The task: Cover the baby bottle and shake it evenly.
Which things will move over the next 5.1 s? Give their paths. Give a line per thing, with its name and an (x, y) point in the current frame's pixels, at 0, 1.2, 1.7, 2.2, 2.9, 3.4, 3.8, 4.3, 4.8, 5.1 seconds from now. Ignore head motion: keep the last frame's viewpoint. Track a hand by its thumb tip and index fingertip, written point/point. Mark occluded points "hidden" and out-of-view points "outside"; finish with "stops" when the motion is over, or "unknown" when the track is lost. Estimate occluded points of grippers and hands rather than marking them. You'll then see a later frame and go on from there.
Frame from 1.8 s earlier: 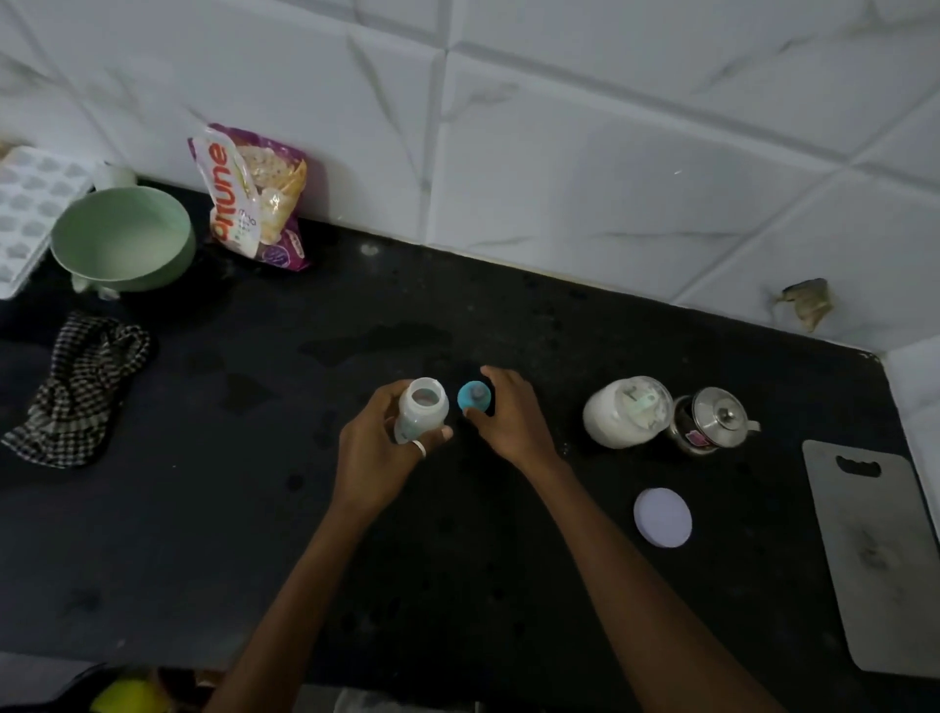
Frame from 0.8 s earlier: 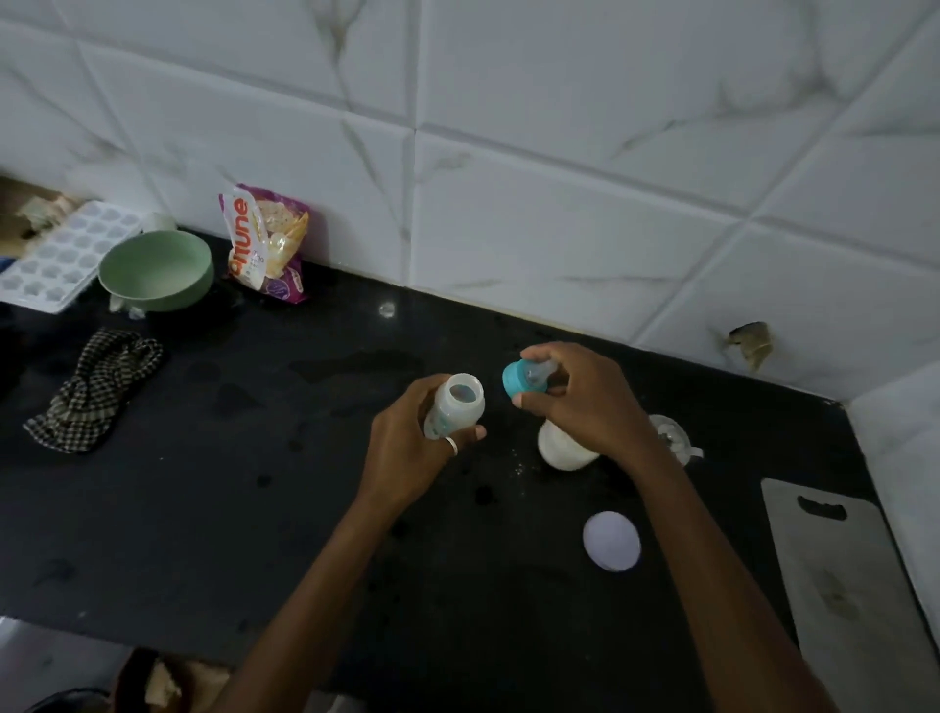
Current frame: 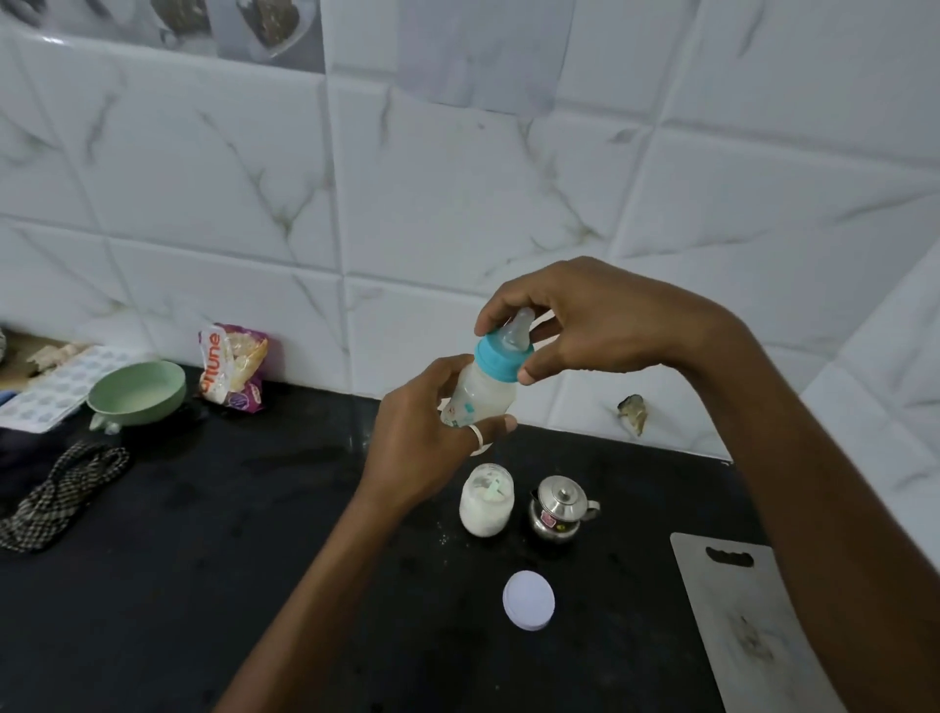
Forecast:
clear baby bottle: (479, 394) (440, 401) (437, 403) (433, 409) (433, 409) (434, 410) (436, 413) (443, 426) (450, 411) (455, 415)
blue bottle cap with nipple: (502, 354) (436, 362) (426, 360) (431, 368) (428, 372) (428, 370) (431, 376) (415, 370) (431, 357) (437, 351)
left hand: (511, 417)/(473, 357) (476, 414)/(442, 361) (468, 412)/(436, 358) (469, 422)/(439, 371) (473, 422)/(440, 372) (472, 424)/(439, 373) (474, 429)/(442, 373) (460, 432)/(454, 382) (474, 410)/(456, 368) (466, 414)/(470, 376)
right hand: (521, 377)/(479, 330) (426, 369)/(475, 355) (467, 393)/(411, 343) (416, 376)/(448, 356) (450, 387)/(428, 364) (437, 399)/(420, 350) (438, 385)/(446, 366) (454, 376)/(443, 330) (437, 379)/(437, 339) (454, 372)/(441, 331)

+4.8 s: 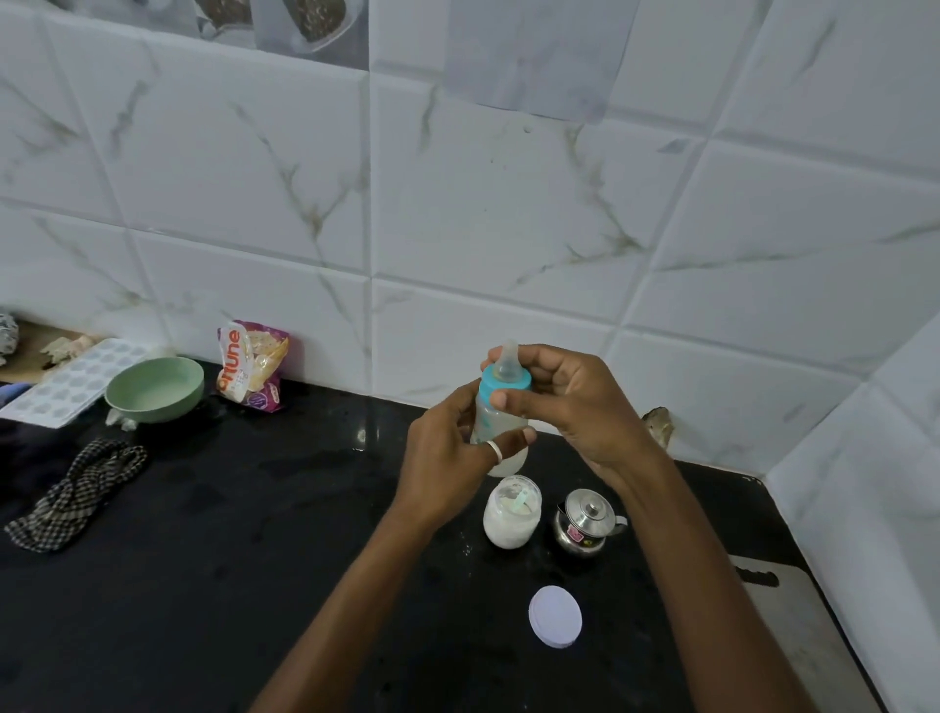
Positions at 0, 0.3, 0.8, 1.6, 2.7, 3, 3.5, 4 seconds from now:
clear baby bottle: (501, 431) (510, 437) (514, 415) (496, 413) (512, 404) (519, 409) (563, 429) (627, 407)
blue bottle cap with nipple: (505, 384) (517, 382) (522, 361) (511, 375) (529, 369) (537, 373) (586, 386) (657, 358)
left hand: (528, 431)/(506, 386) (524, 438)/(525, 395) (529, 415)/(532, 377) (502, 404)/(506, 382) (521, 408)/(525, 384) (532, 414)/(532, 387) (566, 455)/(571, 376) (538, 376)/(529, 339)
right hand: (495, 400)/(492, 357) (519, 395)/(501, 350) (517, 369)/(504, 330) (489, 367)/(498, 359) (504, 378)/(536, 344) (499, 400)/(513, 379) (550, 416)/(558, 387) (614, 393)/(623, 362)

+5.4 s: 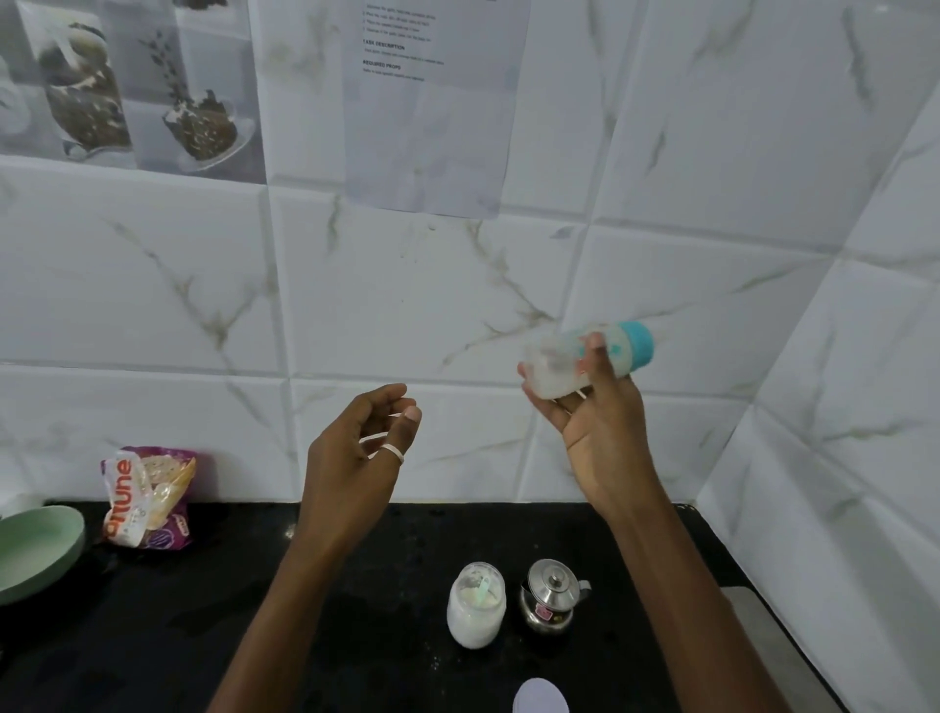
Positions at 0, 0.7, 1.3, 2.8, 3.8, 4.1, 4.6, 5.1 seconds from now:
clear baby bottle: (576, 363) (499, 398) (505, 412) (535, 389) (471, 422) (472, 457) (496, 445) (506, 435)
blue bottle cap with nipple: (634, 344) (534, 340) (544, 358) (586, 356) (503, 374) (502, 410) (537, 416) (551, 414)
left hand: (407, 410)/(407, 389) (399, 415)/(397, 395) (399, 419)/(397, 398) (389, 418)/(387, 399) (386, 398)/(382, 380) (384, 419)/(380, 402) (397, 428)/(393, 411) (387, 435)/(384, 419)
right hand: (584, 347)/(562, 342) (514, 368)/(498, 349) (501, 392)/(497, 368) (538, 370)/(525, 357) (467, 403)/(469, 389) (472, 439)/(476, 420) (491, 434)/(491, 427) (495, 426)/(496, 417)

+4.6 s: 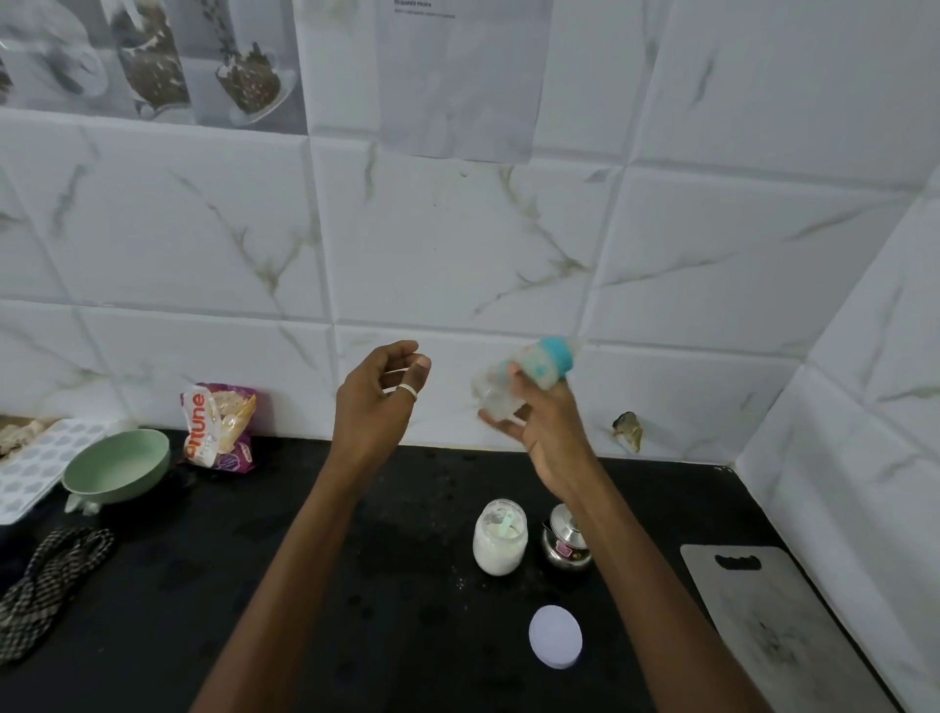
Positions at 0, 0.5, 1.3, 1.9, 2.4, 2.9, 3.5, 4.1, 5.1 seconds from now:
clear baby bottle: (514, 381) (524, 372) (510, 384) (514, 369) (486, 397) (513, 371) (515, 374) (509, 387) (540, 358)
blue bottle cap with nipple: (555, 354) (569, 353) (542, 350) (554, 337) (516, 354) (555, 341) (557, 342) (539, 347) (584, 331)
right hand: (508, 368)/(511, 365) (512, 360)/(517, 357) (504, 370)/(505, 358) (511, 347)/(514, 344) (486, 373)/(490, 367) (509, 351)/(511, 349) (513, 351)/(516, 350) (508, 364)/(509, 359) (541, 336)/(540, 333)

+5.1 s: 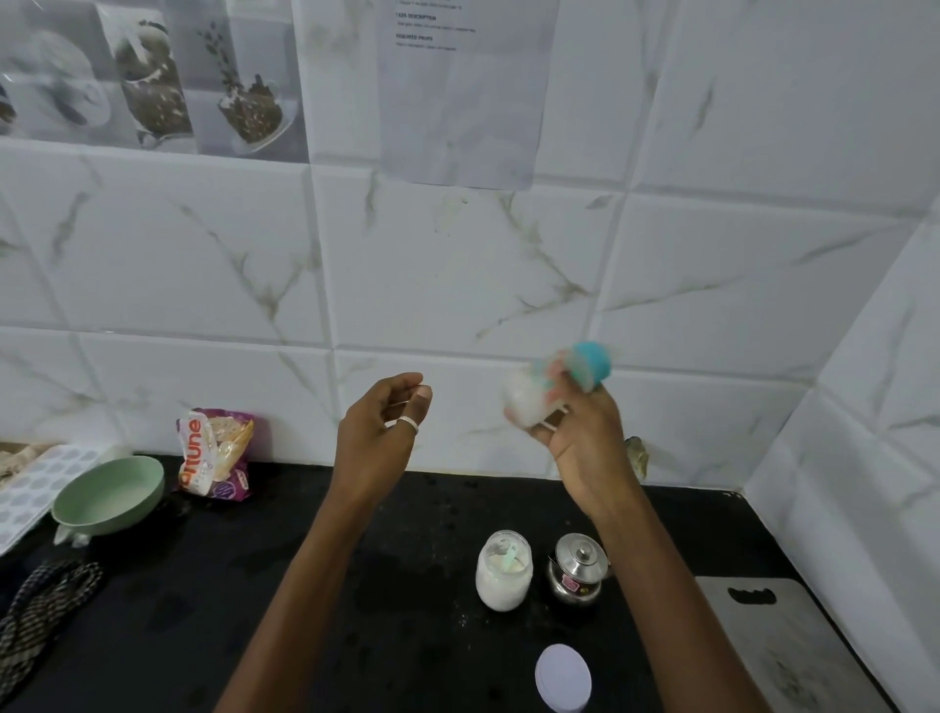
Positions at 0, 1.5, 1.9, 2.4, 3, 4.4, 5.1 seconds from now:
clear baby bottle: (545, 390) (543, 375) (507, 396) (535, 373) (521, 390) (549, 378) (525, 397)
blue bottle cap with nipple: (590, 362) (593, 348) (539, 347) (581, 336) (558, 346) (590, 341) (563, 354)
right hand: (546, 367)/(545, 363) (541, 355)/(543, 346) (510, 374)/(516, 350) (536, 353)/(538, 337) (525, 366)/(527, 350) (548, 358)/(552, 342) (532, 374)/(536, 351)

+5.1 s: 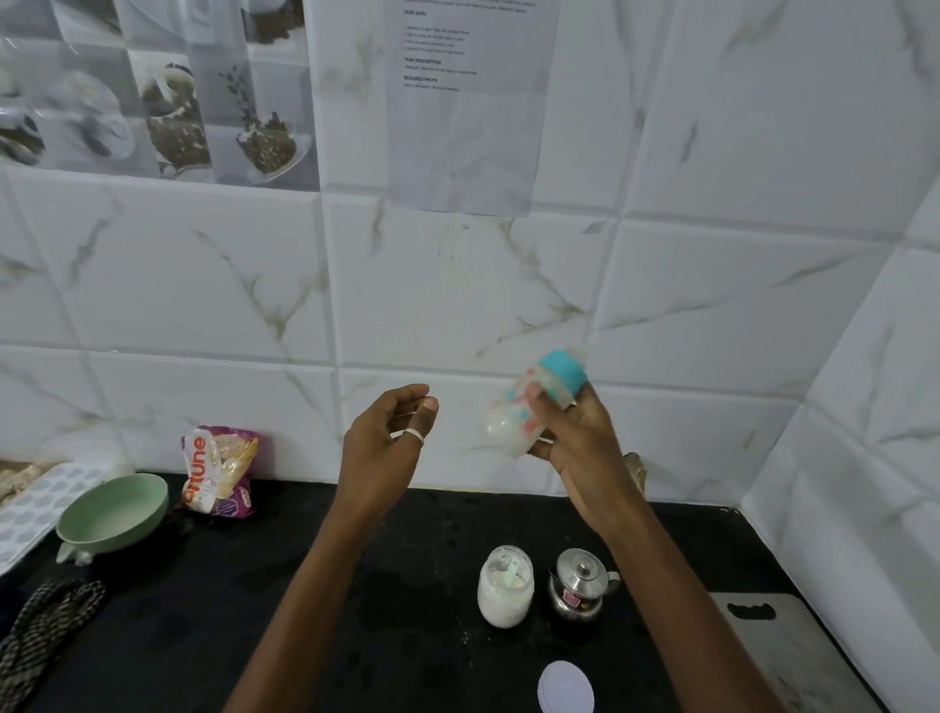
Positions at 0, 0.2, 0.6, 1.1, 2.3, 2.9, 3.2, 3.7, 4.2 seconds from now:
clear baby bottle: (527, 412) (521, 412) (552, 396) (531, 409) (558, 397) (536, 405) (522, 417) (551, 401) (536, 414)
blue bottle cap with nipple: (562, 370) (555, 368) (593, 363) (564, 368) (605, 372) (576, 368) (558, 372) (596, 374) (569, 373)
right hand: (533, 389)/(537, 368) (531, 385)/(534, 367) (557, 373)/(561, 363) (536, 385)/(539, 367) (566, 377)/(565, 370) (546, 382)/(537, 370) (536, 388)/(527, 378) (559, 384)/(551, 373) (544, 389)/(539, 377)

